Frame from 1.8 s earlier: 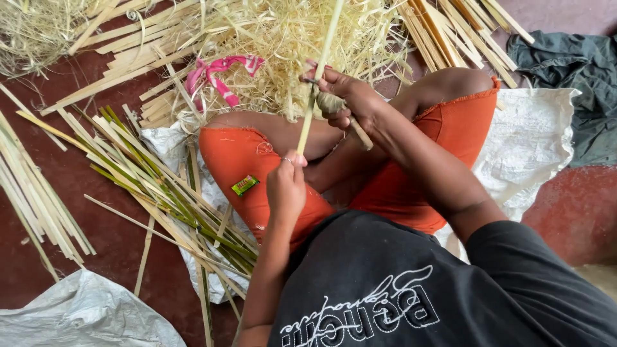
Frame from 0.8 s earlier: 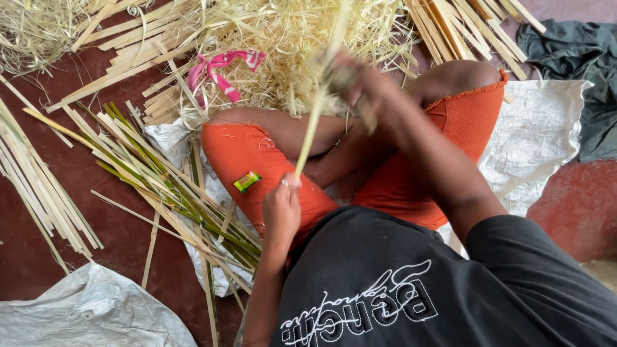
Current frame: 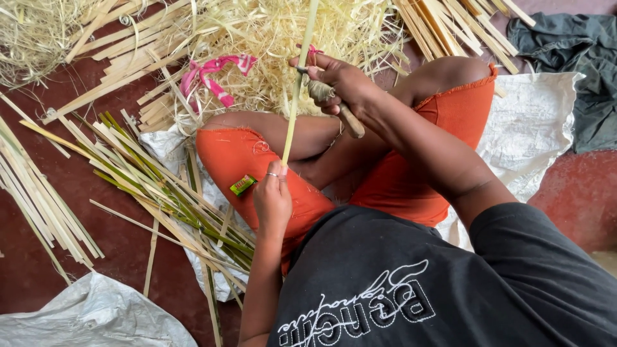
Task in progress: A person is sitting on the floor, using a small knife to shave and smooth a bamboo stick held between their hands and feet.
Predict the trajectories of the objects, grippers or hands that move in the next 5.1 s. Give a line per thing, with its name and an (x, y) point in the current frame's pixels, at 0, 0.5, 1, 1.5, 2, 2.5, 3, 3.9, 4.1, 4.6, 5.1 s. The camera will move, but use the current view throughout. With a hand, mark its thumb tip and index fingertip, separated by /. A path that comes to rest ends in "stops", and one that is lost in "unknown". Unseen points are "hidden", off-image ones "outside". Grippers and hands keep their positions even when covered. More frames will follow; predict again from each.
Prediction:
small knife with wrapped wooden handle: (328, 98) (426, 12) (320, 116) (309, 126) (315, 88) (315, 49) (332, 52) (339, 67) (316, 117) (312, 136) (332, 104)
long thin bamboo strip: (299, 83) (312, 116) (282, 97) (284, 105) (290, 103) (275, 84) (294, 82) (300, 72) (296, 70) (296, 61) (302, 82)
small green and yellow packet: (242, 184) (242, 184) (242, 184) (242, 184) (242, 184) (227, 192) (204, 184) stops
left hand: (283, 170)/(282, 167) (276, 214)/(273, 204) (279, 118)/(289, 116) (283, 118)/(291, 121) (285, 131)/(293, 135) (259, 169)/(265, 163) (275, 175)/(277, 175) (276, 149)/(289, 150) (280, 143)/(290, 138) (277, 127)/(284, 136) (283, 162)/(288, 172)
right hand: (309, 73)/(290, 61) (373, 2)/(363, 11) (306, 91)/(297, 74) (293, 107)/(281, 101) (306, 61)/(287, 60) (300, 23)/(285, 12) (321, 29)/(299, 11) (325, 38)/(305, 22) (298, 92)/(282, 86) (292, 114)/(275, 104) (314, 76)/(296, 54)

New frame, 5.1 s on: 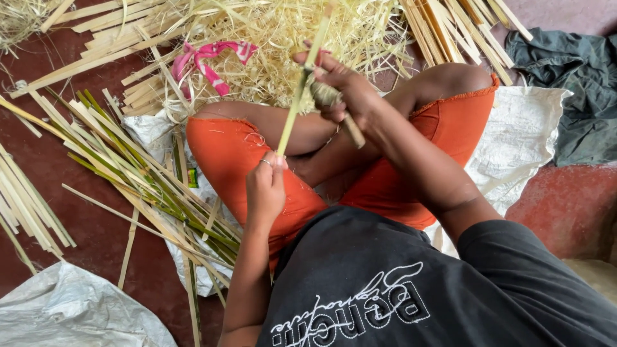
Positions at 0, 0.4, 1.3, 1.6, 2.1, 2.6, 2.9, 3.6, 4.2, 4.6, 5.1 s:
small knife with wrapped wooden handle: (333, 104) (311, 147) (348, 71) (355, 72) (332, 103) (316, 94) (345, 40) (303, 129) (311, 113) (302, 120) (291, 130)
long thin bamboo strip: (304, 79) (306, 68) (307, 94) (314, 82) (317, 27) (291, 46) (309, 75) (287, 36) (289, 73) (264, 76) (272, 40)
left hand: (278, 159)/(282, 170) (273, 148)/(278, 152) (262, 198)/(268, 201) (281, 191)/(278, 180) (298, 82)/(296, 91) (278, 128)/(277, 131) (281, 174)/(280, 173) (271, 123)/(277, 129) (273, 166)/(272, 163) (249, 181)/(254, 181) (259, 131)/(269, 125)
right hand: (317, 74)/(300, 49) (290, 123)/(273, 117) (352, 44)/(333, 49) (346, 38)/(326, 21) (314, 74)/(296, 52) (296, 71)/(277, 48) (342, 10)/outside (291, 102)/(273, 82) (295, 83)/(286, 80) unknown

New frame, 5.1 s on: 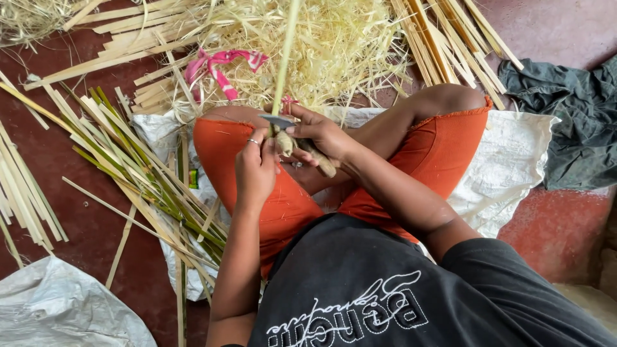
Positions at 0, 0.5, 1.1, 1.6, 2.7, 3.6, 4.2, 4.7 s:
small knife with wrapped wooden handle: (298, 143) (314, 118) (314, 119) (395, 31) (333, 141) (326, 161) (406, 40) (360, 54)
long thin bamboo strip: (285, 60) (301, 86) (297, 87) (282, 125) (309, 103) (306, 118) (252, 140) (275, 116)
left hand: (267, 142)/(277, 137) (271, 170)/(277, 165) (266, 182)/(270, 177) (252, 215)/(257, 209) (292, 163)/(298, 164) (290, 172)/(296, 176) (250, 184)/(256, 184) unknown
right hand: (288, 130)/(273, 111) (304, 108)/(291, 97) (305, 100)/(290, 82) (395, 11)/outside (317, 119)/(302, 100) (312, 135)/(295, 118) (409, 20)/(405, 24) (362, 26)/(346, 9)

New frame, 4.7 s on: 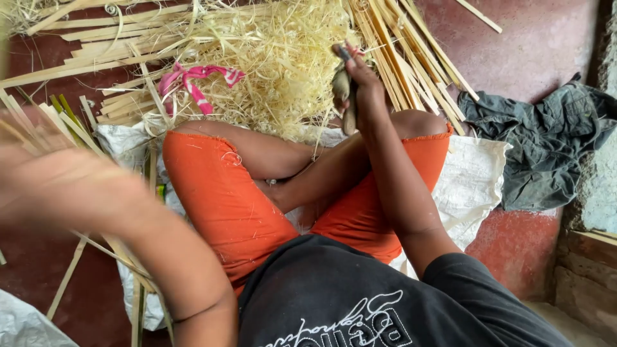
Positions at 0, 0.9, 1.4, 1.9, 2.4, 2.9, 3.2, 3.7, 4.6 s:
small knife with wrapped wooden handle: (345, 87) (332, 94) (300, 128) (293, 160) (299, 159) (309, 147) (292, 173) (310, 142) (326, 113)
long thin bamboo strip: (263, 140) (309, 99) (281, 91) (275, 94) (275, 110) (279, 121) (276, 104) (285, 120) (287, 145)
right hand: (348, 63)/(333, 46) (332, 63)/(315, 71) (290, 105)/(270, 96) (281, 130)/(260, 114) (285, 139)/(264, 123) (294, 131)/(274, 107) (274, 152)/(252, 135) (295, 124)/(277, 103) (318, 92)/(305, 70)

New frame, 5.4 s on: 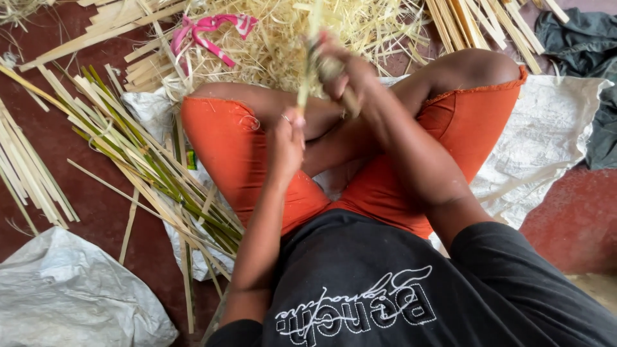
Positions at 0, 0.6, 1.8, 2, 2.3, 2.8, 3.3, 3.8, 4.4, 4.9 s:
small knife with wrapped wooden handle: (334, 75) (310, 112) (310, 114) (313, 109) (315, 106) (319, 91) (313, 114) (323, 107) (319, 100) (320, 94)
long thin bamboo strip: (304, 92) (285, 101) (285, 108) (286, 105) (288, 101) (291, 107) (293, 111) (299, 105) (298, 110) (299, 105)
left hand: (296, 118)/(301, 127) (284, 105)/(289, 103) (285, 105)/(293, 106) (285, 104)/(289, 112) (289, 109)/(292, 118) (290, 117)/(294, 123) (294, 110)/(302, 111) (299, 112)/(304, 116) (296, 117)/(299, 124) (298, 130)/(302, 132)
right hand: (318, 57)/(300, 42) (291, 95)/(277, 83) (292, 94)/(279, 84) (295, 89)/(280, 76) (303, 79)/(287, 62) (303, 75)/(292, 62) (293, 98)/(278, 89) (307, 85)/(289, 76) (304, 82)/(286, 73) (308, 71)/(289, 62)

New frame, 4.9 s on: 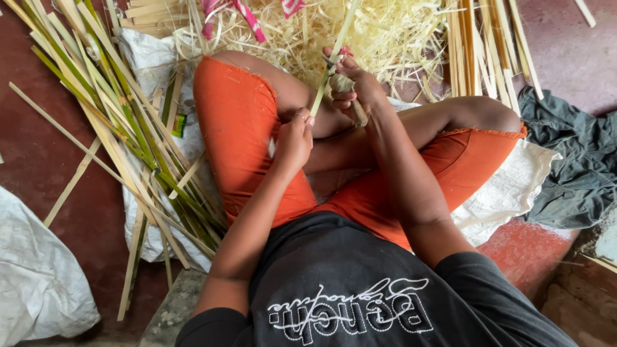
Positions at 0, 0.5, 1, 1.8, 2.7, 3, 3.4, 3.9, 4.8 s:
small knife with wrapped wooden handle: (345, 90) (342, 93) (353, 92) (373, 74) (346, 113) (357, 104) (342, 126) (396, 68) (389, 67)
long thin bamboo strip: (320, 94) (316, 90) (317, 107) (297, 106) (322, 68) (323, 87) (324, 82) (310, 136) (357, 55)
left hand: (310, 119)/(313, 122) (306, 115)/(310, 113) (307, 132)/(306, 141) (295, 115)/(299, 105) (291, 126)/(297, 110) (289, 153)/(295, 139) (285, 149)/(290, 133) (266, 174)/(271, 165) (303, 118)/(310, 119)
right hand: (340, 64)/(325, 48) (335, 67)/(321, 48) (352, 65)/(343, 47) (377, 41)/(362, 14) (334, 91)/(321, 69) (349, 78)/(339, 60) (335, 99)/(320, 80) (399, 70)/(388, 72) (383, 38)/(377, 8)

